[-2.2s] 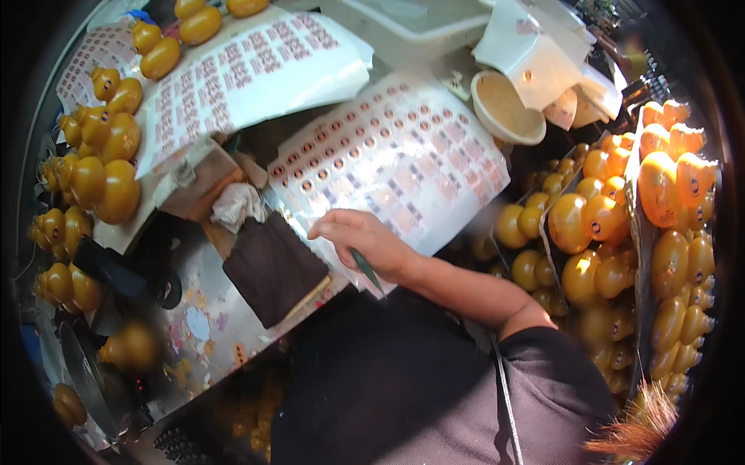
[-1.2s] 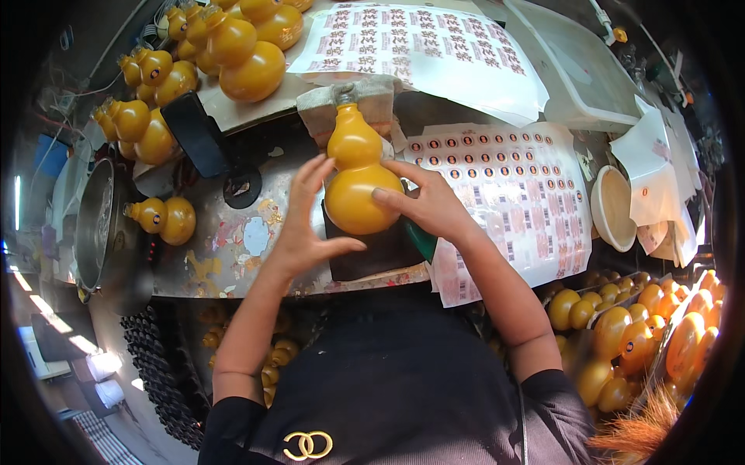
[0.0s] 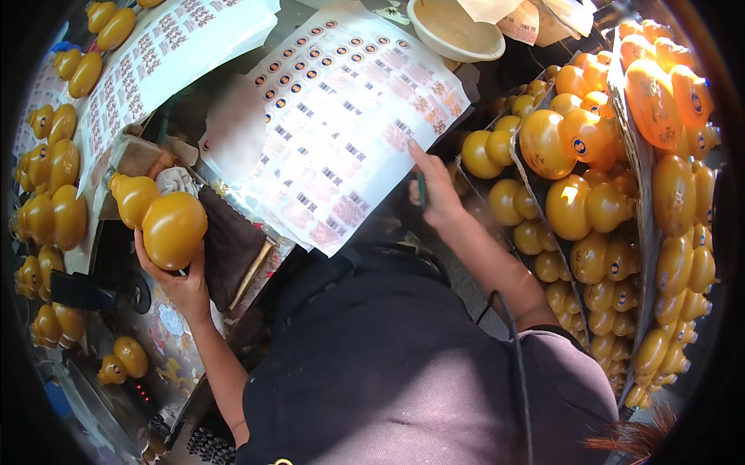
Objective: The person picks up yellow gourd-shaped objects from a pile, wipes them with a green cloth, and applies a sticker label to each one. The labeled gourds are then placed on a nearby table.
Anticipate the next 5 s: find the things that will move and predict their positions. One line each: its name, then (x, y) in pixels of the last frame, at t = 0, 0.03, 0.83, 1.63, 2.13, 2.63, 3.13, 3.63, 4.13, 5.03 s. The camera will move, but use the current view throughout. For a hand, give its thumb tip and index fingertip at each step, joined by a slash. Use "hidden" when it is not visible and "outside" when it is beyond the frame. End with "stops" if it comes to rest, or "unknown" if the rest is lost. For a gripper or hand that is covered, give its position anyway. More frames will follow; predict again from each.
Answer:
green plastic squeegee: (421, 189) (416, 187) (360, 171) (203, 216) (253, 225) (257, 228) (256, 224) (260, 226) (262, 228) (214, 225)
barcode label decal: (399, 131) (397, 132) (317, 130) (172, 234) (181, 226) stops
left hand: (197, 242)/(138, 229) (196, 242)/(138, 229) (207, 239)/(140, 225) (210, 246)/(145, 226) (170, 247)/(148, 220) (172, 249)/(149, 217) (160, 241)/(156, 212) (174, 250)/(145, 217) (181, 250)/(145, 216) (174, 245)/(154, 216)
right hand: (410, 148)/(409, 157) (405, 147)/(402, 160) (324, 120)/(320, 115) (143, 223)/(125, 204) (176, 236)/(185, 198) (183, 237)/(190, 194) (179, 221)/(192, 185) (186, 228)/(187, 178) (192, 234)/(188, 179) (213, 226)/(222, 207)

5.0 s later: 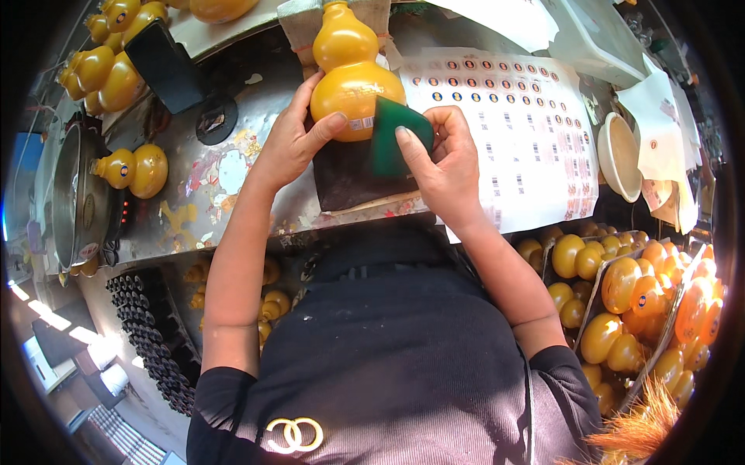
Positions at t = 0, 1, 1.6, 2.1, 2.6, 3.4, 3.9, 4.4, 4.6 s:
green plastic squeegee: (398, 135) (440, 147) (426, 151) (432, 103) (382, 43) (368, 116) (349, 157) (364, 50) (371, 175)
barcode label decal: (360, 108) (364, 112) (360, 117) (360, 120) (360, 114) (364, 113) (364, 117) (364, 120) (357, 126)
left hand: (347, 114)/(326, 73) (357, 97)/(320, 63) (349, 86)/(325, 63) (360, 79)/(328, 58) (320, 76)/(319, 63) (314, 84)/(327, 70) unknown
right hand: (400, 135)/(419, 129) (418, 76)/(418, 94) (364, 85)/(383, 81) (437, 63)/(415, 74) (380, 43)/(394, 17) (388, 135)/(385, 118) (372, 179)/(352, 168) (377, 59)/(367, 45) (401, 182)/(382, 171)

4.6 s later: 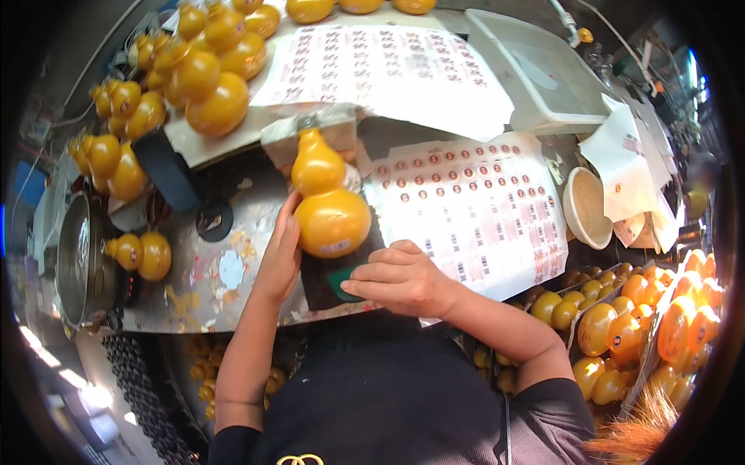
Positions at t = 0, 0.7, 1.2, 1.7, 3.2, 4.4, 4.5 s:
green plastic squeegee: (346, 284) (445, 130) (443, 191) (420, 176) (444, 279) (400, 277) (403, 267)
Chinese-character label decal: hidden (421, 70) (432, 103) (424, 126) (376, 224) (326, 226) (328, 222)
left hand: (293, 215)/(302, 191) (334, 251)/(296, 207) (335, 247)/(301, 204) (325, 241)/(292, 200) (341, 245)/(301, 192) (324, 251)/(294, 192) (309, 227)/(296, 189)
right hand: (371, 286)/(353, 282) (424, 80)/(424, 82) (438, 132)/(430, 144) (429, 137)/(425, 137) (398, 226)/(382, 200) (345, 227)/(357, 169) (346, 222)/(361, 176)

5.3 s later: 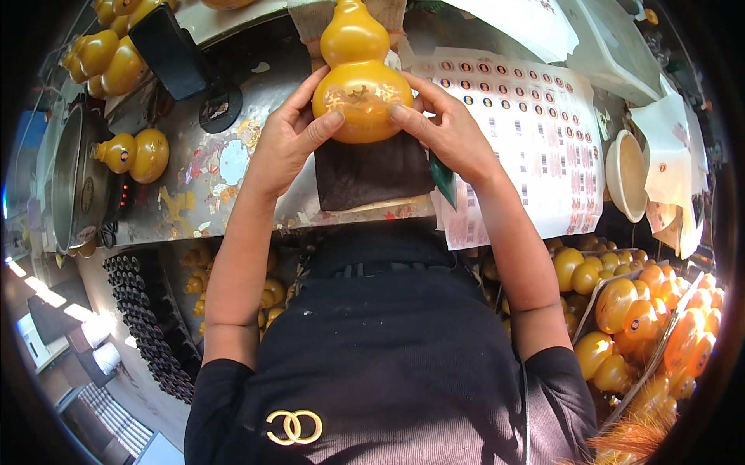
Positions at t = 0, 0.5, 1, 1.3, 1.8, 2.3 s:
green plastic squeegee: (442, 179) (437, 180) (438, 178) (448, 152) (443, 154) (574, 137)
left hand: (343, 111)/(329, 71) (342, 115)/(327, 68) (342, 117)/(329, 69) (333, 108)/(327, 68) (319, 103)/(326, 70) (269, 66)/(262, 36)
right hand: (389, 112)/(399, 81) (386, 111)/(399, 79) (386, 113)/(400, 82) (451, 73)/(419, 89) (444, 96)/(422, 103) (613, 78)/(593, 70)

